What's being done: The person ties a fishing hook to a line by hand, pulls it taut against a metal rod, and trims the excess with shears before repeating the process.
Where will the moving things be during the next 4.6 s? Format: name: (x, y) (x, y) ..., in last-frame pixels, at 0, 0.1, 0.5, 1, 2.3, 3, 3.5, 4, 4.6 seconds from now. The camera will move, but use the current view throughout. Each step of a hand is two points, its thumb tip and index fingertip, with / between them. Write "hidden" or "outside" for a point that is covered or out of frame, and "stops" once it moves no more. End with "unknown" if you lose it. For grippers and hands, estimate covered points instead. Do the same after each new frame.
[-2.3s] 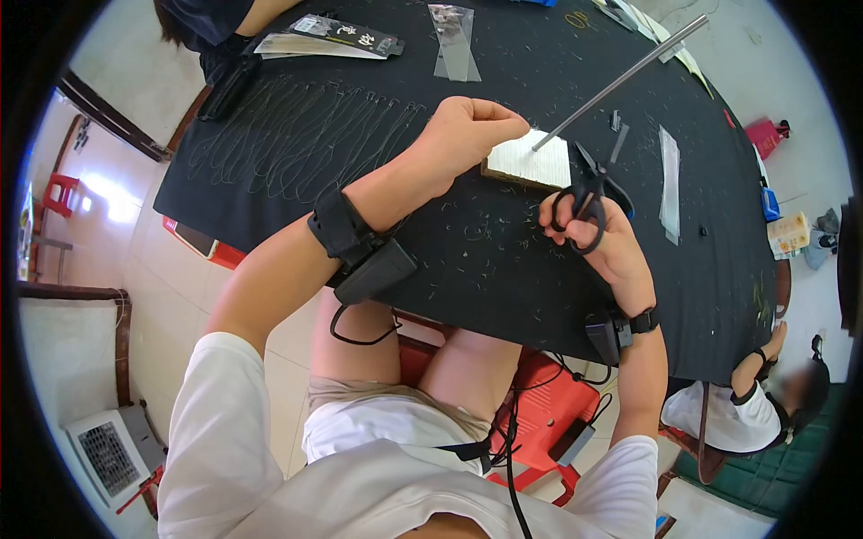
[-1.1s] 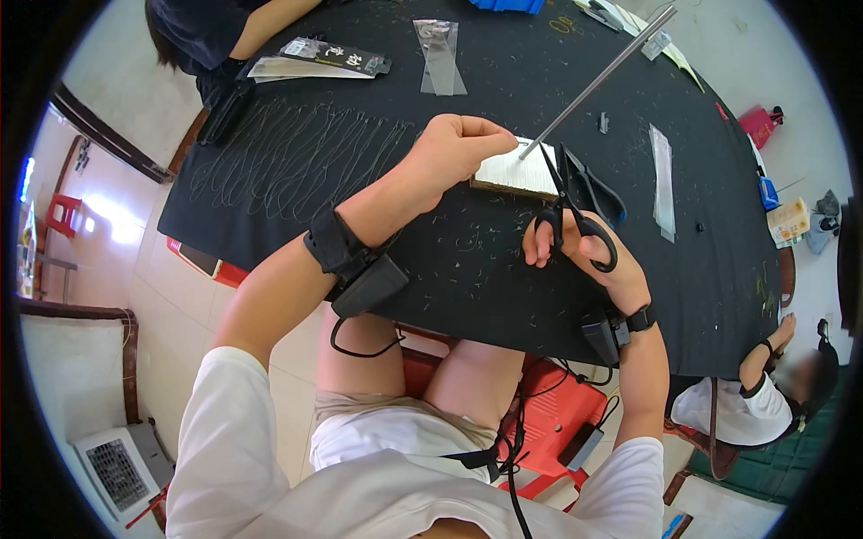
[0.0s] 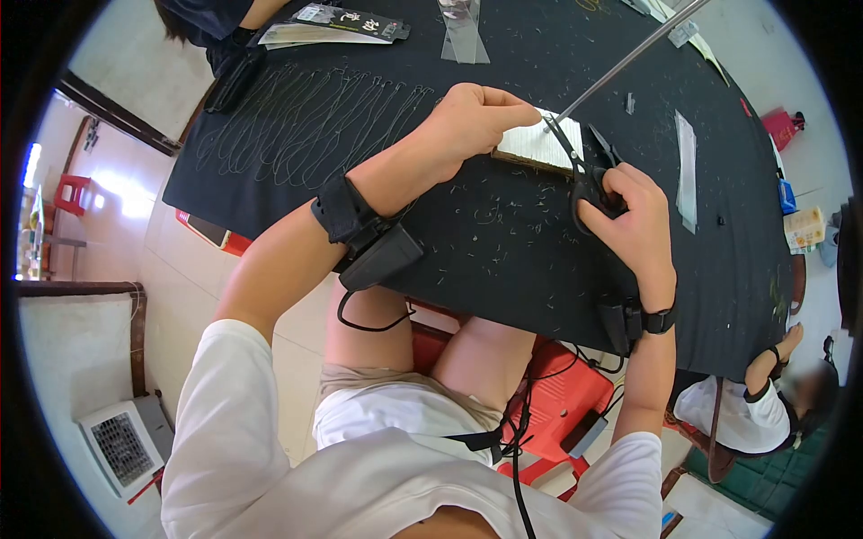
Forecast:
black scissors: (578, 168) (578, 168) (578, 167) hidden (576, 166) (575, 168) (574, 170) (572, 172) (602, 160)

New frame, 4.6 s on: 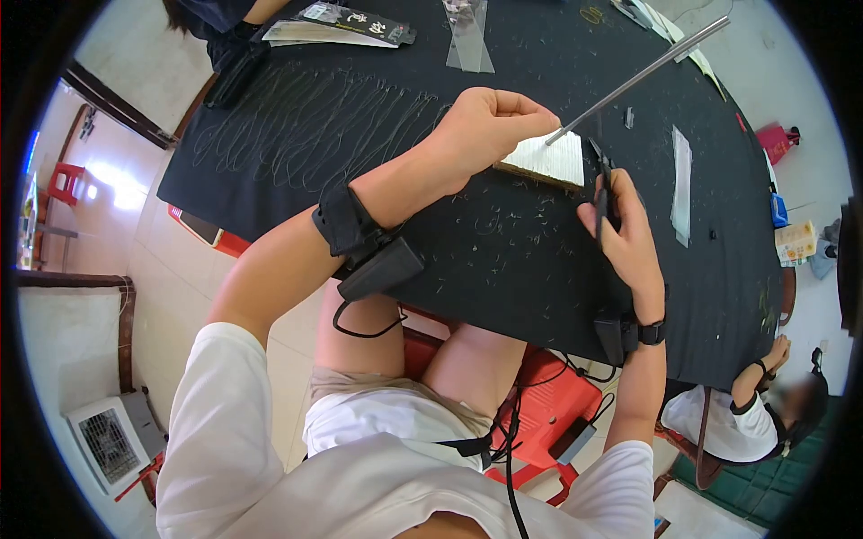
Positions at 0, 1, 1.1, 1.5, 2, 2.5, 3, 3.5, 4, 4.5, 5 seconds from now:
black scissors: (603, 175) (581, 165) (580, 165) (581, 165) (580, 165) (579, 165) (581, 166) (580, 168) (580, 171) (591, 175) (584, 187)
fishing hook with thin line: (561, 124) (552, 118) (551, 118) (552, 117) (553, 117) (551, 119) (551, 120) (552, 120) (552, 121) (554, 121) (580, 156)
left hand: (554, 122)/(551, 124) (548, 113)/(543, 121) (548, 113)/(543, 121) (549, 113)/(541, 119) (547, 114)/(543, 120) (544, 115)/(540, 121) (545, 116)/(544, 122) (546, 118)/(546, 121) (546, 119)/(543, 122) (549, 119)/(546, 122) (572, 151)/(575, 151)

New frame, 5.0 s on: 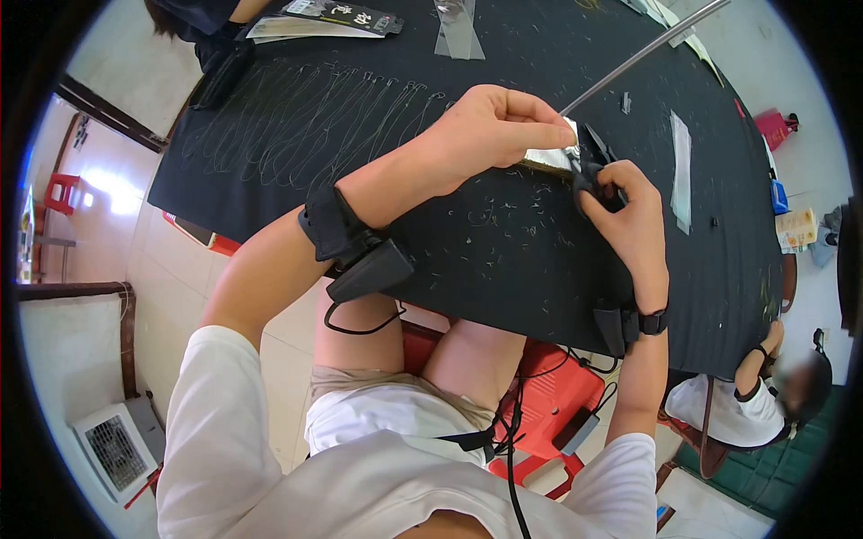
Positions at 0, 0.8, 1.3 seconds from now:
fishing hook with thin line: (576, 141) (579, 168) (578, 172)
left hand: (567, 136)/(570, 137) (572, 161)/(573, 165) (569, 168)/(568, 167)
right hand: (590, 193)/(606, 185) (577, 211)/(586, 188) (579, 201)/(591, 184)

